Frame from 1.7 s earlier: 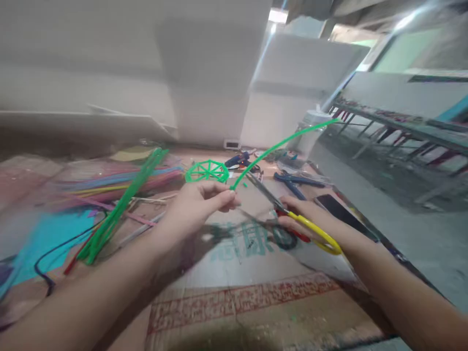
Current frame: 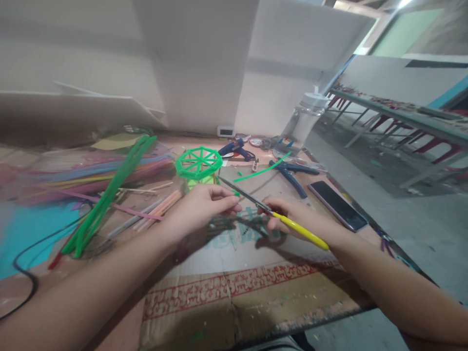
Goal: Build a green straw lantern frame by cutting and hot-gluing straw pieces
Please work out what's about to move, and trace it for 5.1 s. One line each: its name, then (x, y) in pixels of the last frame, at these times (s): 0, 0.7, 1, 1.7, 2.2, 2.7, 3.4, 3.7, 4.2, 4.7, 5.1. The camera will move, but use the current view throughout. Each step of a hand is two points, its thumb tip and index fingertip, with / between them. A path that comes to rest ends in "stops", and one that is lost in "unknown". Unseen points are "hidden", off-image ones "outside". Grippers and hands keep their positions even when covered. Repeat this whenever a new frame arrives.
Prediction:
scissors with red and yellow handles: (274, 214) (261, 206) (256, 204) (256, 204) (256, 204) (256, 204) (256, 204) (256, 204) (256, 204) (256, 204) (272, 204)
long green pipe cleaner: (265, 170) (265, 170) (255, 185) (275, 143) (270, 141) (316, 132) (286, 119) (248, 105) (252, 115) (299, 116) (291, 91)
bunch of short green pipe cleaner pieces: (237, 194) (219, 175) (223, 177) (230, 190) (231, 190) (232, 189) (233, 188) (230, 183) (234, 187) (231, 185) (224, 176)
left hand: (241, 200)/(237, 205) (228, 178)/(221, 184) (233, 181)/(225, 187) (237, 195)/(230, 199) (239, 196)/(233, 202) (241, 191)/(235, 197) (245, 193)/(237, 199) (243, 187)/(235, 195) (242, 192)/(238, 196) (237, 189)/(235, 194) (231, 181)/(226, 186)

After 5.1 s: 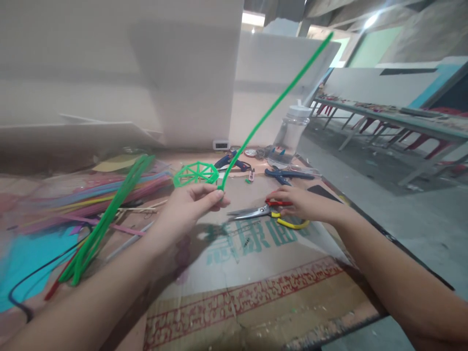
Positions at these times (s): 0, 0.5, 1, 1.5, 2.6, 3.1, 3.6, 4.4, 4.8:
scissors with red and yellow handles: (271, 212) (286, 204) (277, 220) (272, 225) (265, 213) (255, 216) stops
long green pipe cleaner: (272, 109) (275, 104) (284, 120) (285, 139) (236, 180) (236, 180) (236, 180) (249, 172) (263, 133)
bunch of short green pipe cleaner pieces: (220, 188) (222, 189) (227, 194) (232, 201) (216, 186) (213, 182) (212, 180) (211, 179) (225, 192)
left hand: (227, 193)/(223, 198) (227, 193)/(224, 200) (229, 199)/(226, 206) (228, 208)/(232, 211) (221, 190)/(216, 197) (219, 186)/(213, 195) (218, 185)/(213, 193) (216, 182)/(215, 190) (229, 195)/(225, 204)
right hand: (280, 214)/(265, 203) (278, 216)/(272, 202) (265, 237)/(254, 217) (266, 241)/(252, 225) (268, 223)/(256, 207) unknown

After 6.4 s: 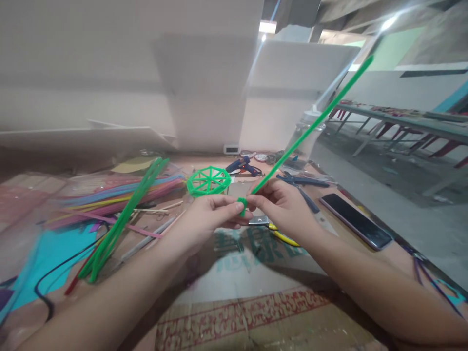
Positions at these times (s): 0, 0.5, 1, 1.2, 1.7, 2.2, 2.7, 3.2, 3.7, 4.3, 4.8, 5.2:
scissors with red and yellow handles: (271, 225) (271, 225) (271, 225) (271, 225) (271, 225) (272, 222) (299, 224) (288, 236) (285, 235) (289, 222) (268, 230) (268, 230)
long green pipe cleaner: (312, 129) (342, 114) (327, 115) (335, 115) (265, 112) (278, 105) (278, 113) (298, 145) (288, 158) (263, 203) (263, 203) (250, 209)
bunch of short green pipe cleaner pieces: (242, 202) (243, 203) (244, 204) (243, 205) (239, 201) (233, 195) (234, 197) (244, 209) (244, 210) (237, 201) (230, 192) (232, 195)
left hand: (251, 206)/(247, 213) (251, 205)/(246, 211) (252, 207)/(247, 212) (253, 210)/(246, 212) (245, 206)/(241, 210) (240, 199)/(235, 205) (240, 203)/(236, 207) (246, 216)/(245, 219) (244, 218)/(244, 221) (241, 208)/(237, 212) (235, 196)/(230, 200) (240, 202)/(231, 205)
right hand: (244, 197)/(248, 201) (247, 195)/(249, 199) (247, 198)/(248, 200) (245, 197)/(248, 201) (257, 208)/(255, 202) (288, 223)/(267, 214) (284, 237)/(280, 217) (273, 253)/(271, 236) (274, 250)/(273, 239) (278, 235)/(276, 222) (269, 223)/(262, 217) (258, 205)/(255, 205)

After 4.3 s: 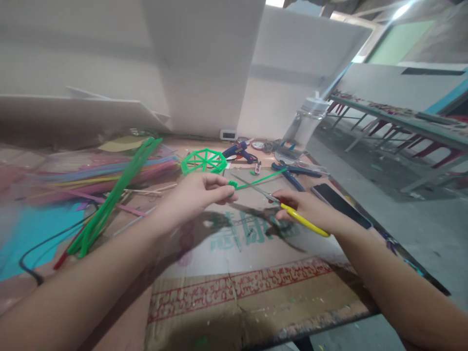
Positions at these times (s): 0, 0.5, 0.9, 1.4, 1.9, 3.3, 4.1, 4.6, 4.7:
scissors with red and yellow handles: (282, 205) (262, 212) stops
long green pipe cleaner: (262, 180) (262, 180) (245, 192) (233, 112) (268, 129) (286, 107) (262, 129) (268, 121) (264, 125)
bunch of short green pipe cleaner pieces: (233, 184) (226, 174) (228, 177) (229, 180) (234, 186) (234, 183) (232, 181) stops
left hand: (236, 191)/(232, 195) (231, 179)/(225, 183) (236, 183)/(227, 187) (236, 182)/(233, 188) (244, 191)/(233, 194) (239, 189)/(234, 192) (237, 186)/(233, 190) stops
right hand: (270, 218)/(268, 207) (262, 208)/(255, 202) (252, 191)/(249, 191) (247, 158)/(248, 153) (246, 152)/(250, 157) (237, 178)/(242, 185) (260, 193)/(257, 191) (281, 218)/(256, 206) (278, 217)/(257, 206)

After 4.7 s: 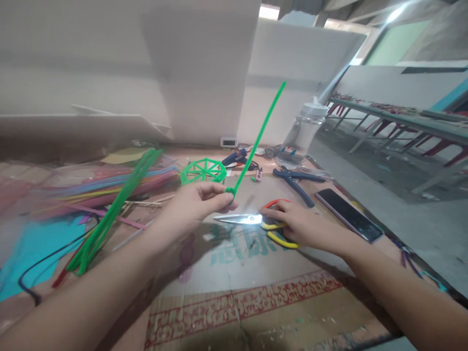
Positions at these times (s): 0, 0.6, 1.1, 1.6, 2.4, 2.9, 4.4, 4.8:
scissors with red and yellow handles: (263, 222) (284, 225) (276, 229) (280, 232) (267, 220) stops
long green pipe cleaner: (260, 137) (268, 131) (279, 159) (270, 162) (245, 180) (240, 184) (264, 190) (268, 187)
bunch of short green pipe cleaner pieces: (230, 191) (232, 192) (239, 200) (240, 205) (227, 190) (229, 190) hidden (241, 200)
left hand: (236, 195)/(229, 202) (236, 198)/(232, 201) (240, 208)/(239, 211) (240, 211)/(239, 214) (231, 193)/(226, 197) (234, 196)/(228, 197) (248, 201)/(249, 200) (244, 204)/(240, 210)
right hand: (282, 226)/(259, 214) (268, 243)/(266, 218) (272, 249)/(265, 232) (265, 248)/(266, 233) (274, 228)/(258, 213) (239, 185)/(234, 183) (246, 195)/(246, 200) (258, 193)/(247, 199)

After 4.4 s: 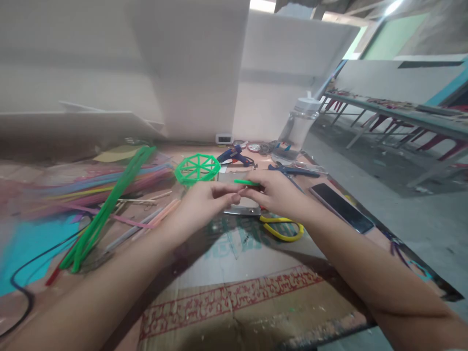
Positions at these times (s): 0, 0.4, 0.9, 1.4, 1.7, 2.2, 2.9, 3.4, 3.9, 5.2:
scissors with red and yellow handles: (263, 216) (263, 216) (263, 216) (263, 216) (263, 216) (263, 216) (263, 216) (263, 216) (261, 214) (276, 221)
long green pipe cleaner: (252, 183) (251, 178) (273, 165) (225, 123) (245, 125) (239, 131) (247, 124) (229, 125) (248, 122) (264, 146)
left hand: (241, 196)/(242, 195) (236, 199)/(232, 205) (243, 206)/(240, 212) (237, 191)/(232, 198) (241, 197)/(237, 200) (239, 196)/(237, 200) (241, 195)/(240, 199) (240, 194)/(236, 202) (234, 192)/(231, 200) (233, 202)/(233, 206)
right hand: (238, 190)/(239, 195) (249, 187)/(239, 194) (244, 194)/(241, 202) (239, 179)/(238, 179) (233, 185)/(240, 188) (233, 185)/(241, 189) (234, 183)/(243, 188) (238, 179)/(239, 180) (273, 220)/(256, 210) (256, 235)/(264, 222)

